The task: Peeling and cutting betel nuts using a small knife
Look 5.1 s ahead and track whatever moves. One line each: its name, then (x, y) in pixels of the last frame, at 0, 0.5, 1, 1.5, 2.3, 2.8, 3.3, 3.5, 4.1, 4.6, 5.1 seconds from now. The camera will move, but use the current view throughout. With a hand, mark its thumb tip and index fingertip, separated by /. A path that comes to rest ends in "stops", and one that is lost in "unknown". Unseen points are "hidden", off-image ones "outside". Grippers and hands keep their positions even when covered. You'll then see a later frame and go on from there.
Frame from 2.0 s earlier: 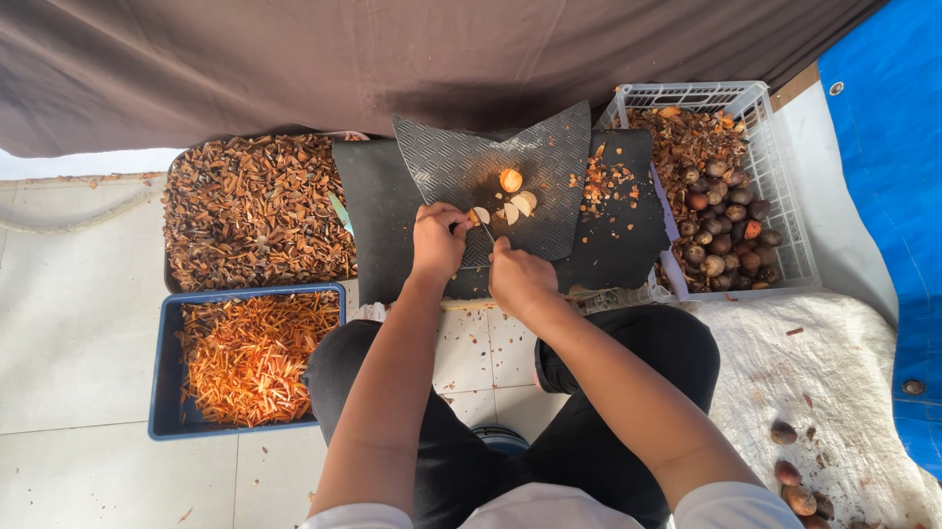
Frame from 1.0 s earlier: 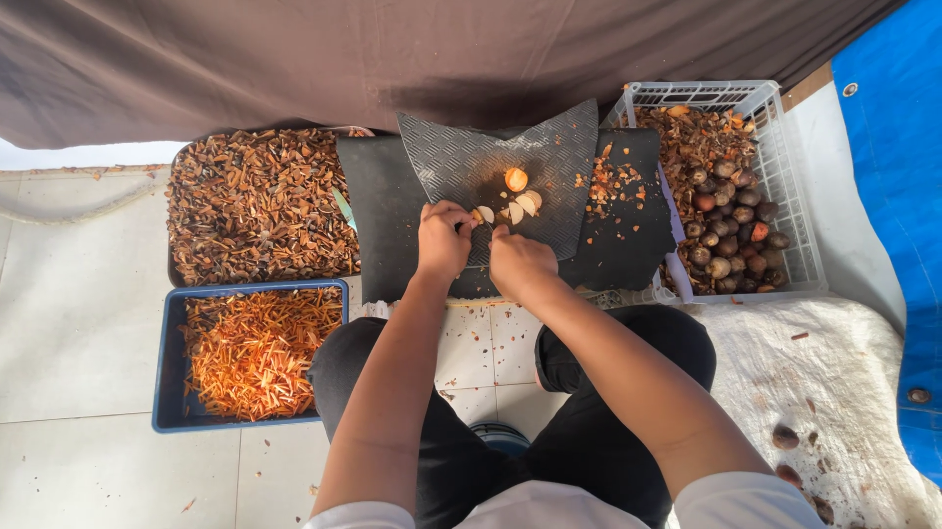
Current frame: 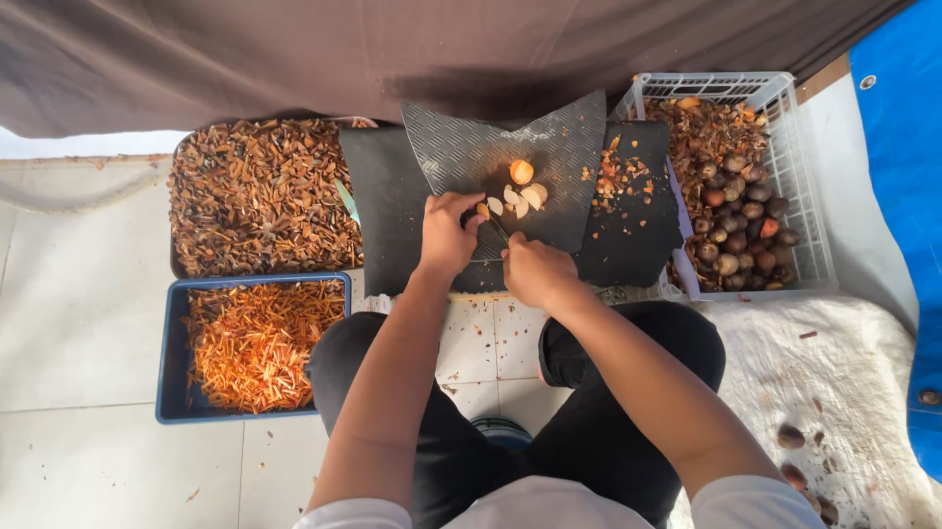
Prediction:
small green-handled knife: (500, 232) (517, 232) (522, 232) (517, 234) (507, 227) (507, 228) (509, 226) (508, 227) (511, 233) (504, 231) (497, 226)
left hand: (481, 219)/(481, 200) (474, 213)/(470, 207) (478, 219)/(476, 209) (481, 219)/(479, 210) (481, 218)/(483, 212) (480, 218)/(482, 210) (462, 213)/(471, 204) (476, 215)/(478, 208) stops
right hand: (507, 254)/(520, 255) (528, 247)/(527, 241) (530, 249)/(518, 223) (526, 251)/(514, 224) (519, 254)/(507, 220) (516, 252)/(508, 222) (518, 252)/(507, 226) (519, 258)/(509, 229) (522, 259)/(515, 234) (512, 259)/(504, 227) (502, 253)/(494, 219)

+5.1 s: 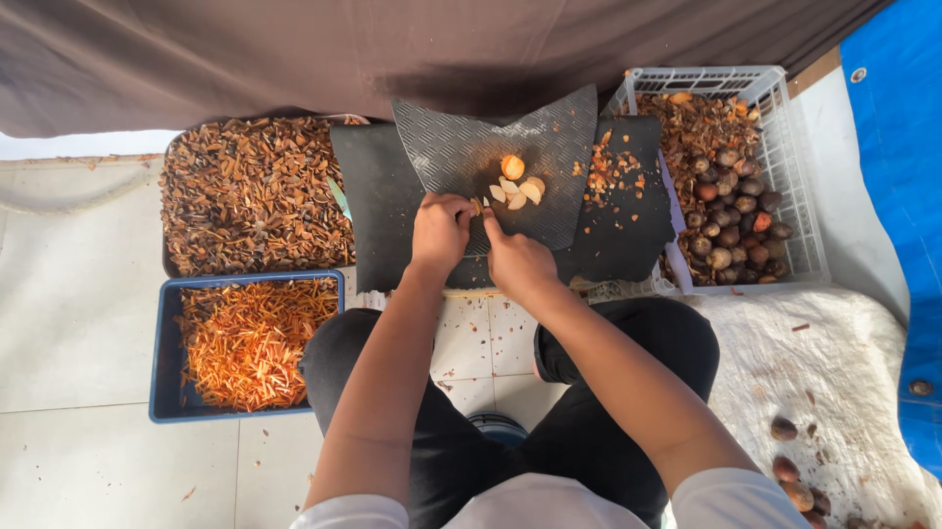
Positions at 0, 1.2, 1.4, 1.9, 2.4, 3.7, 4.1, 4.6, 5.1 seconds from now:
small green-handled knife: (489, 222) (491, 222) (490, 219) (490, 220) (485, 223) (484, 223) (488, 221) (553, 186) (569, 182)
left hand: (467, 214)/(472, 208) (467, 215)/(473, 210) (467, 214)/(473, 208) (470, 211)/(469, 206) (469, 211)/(469, 208) (467, 211)/(467, 211) (468, 210)/(468, 211) (493, 216)/(498, 190) (497, 216)/(507, 193)
right hand: (494, 249)/(486, 214) (496, 251)/(488, 214) (498, 248)/(492, 213) (497, 249)/(490, 214) (493, 248)/(484, 215) (490, 251)/(483, 215) (497, 243)/(489, 217) (563, 217)/(546, 186) (571, 207)/(561, 178)

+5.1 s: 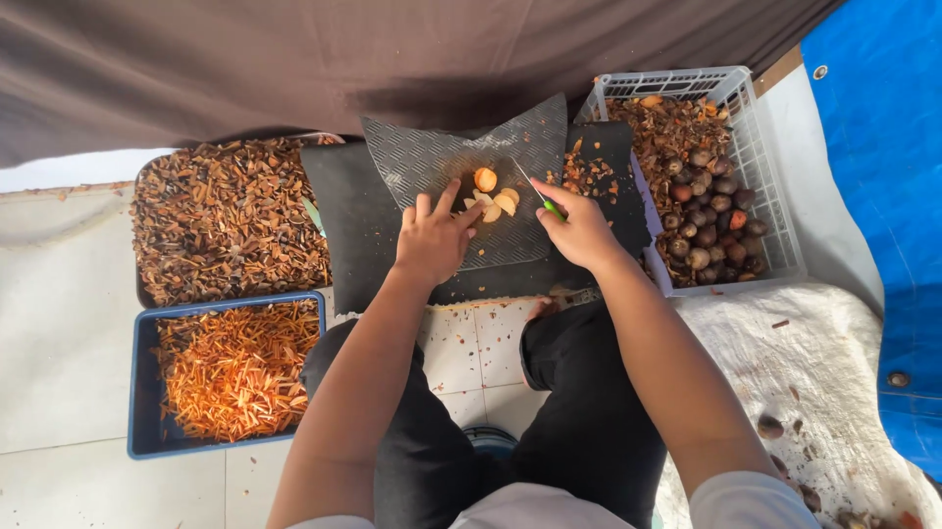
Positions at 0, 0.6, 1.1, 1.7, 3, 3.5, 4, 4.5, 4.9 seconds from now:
left hand: (470, 230)/(480, 206) (438, 233)/(449, 222) (449, 221)/(447, 220) (454, 217)/(446, 213) (443, 224)/(448, 217) (433, 207)/(432, 202) (265, 342)/(259, 343) (317, 274)/(313, 298) (466, 233)/(467, 224)

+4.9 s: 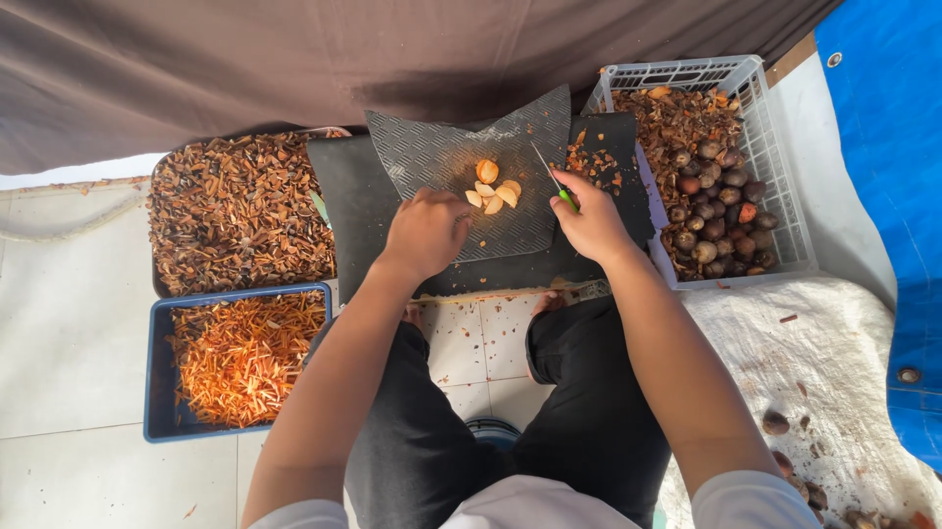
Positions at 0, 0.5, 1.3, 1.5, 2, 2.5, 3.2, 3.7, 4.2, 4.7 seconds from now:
small green-handled knife: (555, 181) (550, 182) (483, 225) stops
right hand: (557, 199)/(551, 175) (555, 201)/(548, 178) (497, 240)/(481, 212) stops

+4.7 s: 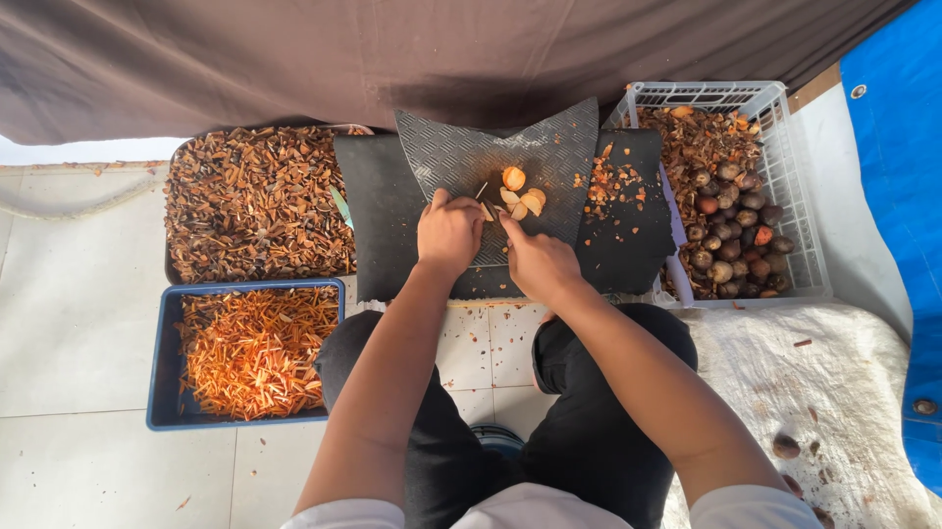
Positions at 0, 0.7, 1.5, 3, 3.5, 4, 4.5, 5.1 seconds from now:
small green-handled knife: (502, 228) (497, 231) (497, 229) (522, 226) (530, 220) (531, 216) (537, 214) (540, 214)
pale betel nut slice: (486, 212) (486, 214) (484, 214) (483, 215) (486, 215) (494, 210) (500, 214) (467, 207)
left hand: (478, 224)/(481, 220) (479, 224)/(480, 223) (479, 223)/(478, 221) (468, 218)/(481, 193) (483, 221)/(484, 196) (492, 219)/(492, 213) stops
right hand: (517, 246)/(503, 217) (509, 251)/(495, 222) (510, 249)/(496, 219) (526, 244)/(511, 213) (534, 235)/(523, 205) (535, 235)/(524, 201) (539, 231)/(533, 200) (541, 233)/(534, 202)

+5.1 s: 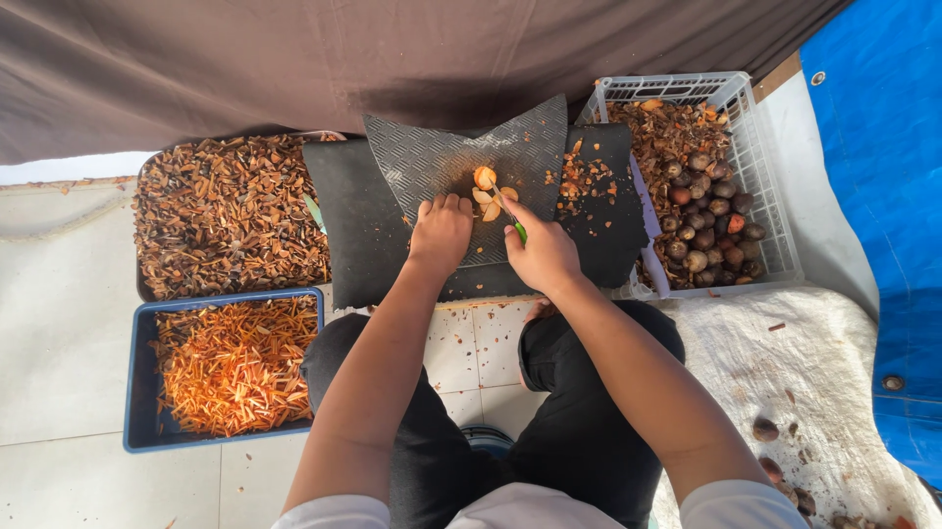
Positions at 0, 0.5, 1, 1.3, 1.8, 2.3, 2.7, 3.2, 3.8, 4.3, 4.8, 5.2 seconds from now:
small green-handled knife: (509, 213) (531, 217) (536, 220) (536, 219) (543, 213) (542, 214) (537, 210) (541, 212) (539, 210) (502, 235) (500, 234) (485, 234)
pale betel nut slice: (437, 209) (400, 203) hidden hidden hidden hidden hidden hidden hidden hidden hidden hidden
pale betel nut slice: (490, 212) (490, 212) (490, 212) (490, 212) (490, 212) (490, 212) (490, 212) (490, 212) (490, 205) (446, 204) (452, 218) (458, 215)
left hand: (459, 218)/(460, 216) (396, 209)/(398, 208) (231, 379)/(226, 379) (265, 297)/(275, 284) (432, 245)/(433, 242) (371, 232)/(373, 230) (232, 374)/(223, 362) (448, 228)/(446, 216) (490, 214)/(489, 209) (446, 226)/(451, 213) (450, 230)/(446, 215) (457, 225)/(455, 222)
right hand: (510, 232)/(503, 201) (523, 233)/(520, 199) (531, 234)/(528, 200) (529, 233)/(528, 199) (541, 231)/(546, 198) (543, 232)/(547, 205) (534, 230)/(542, 201) (542, 228)/(546, 201) (546, 230)/(545, 202) (514, 248)/(502, 228) (510, 256)/(494, 225) (503, 253)/(488, 227)

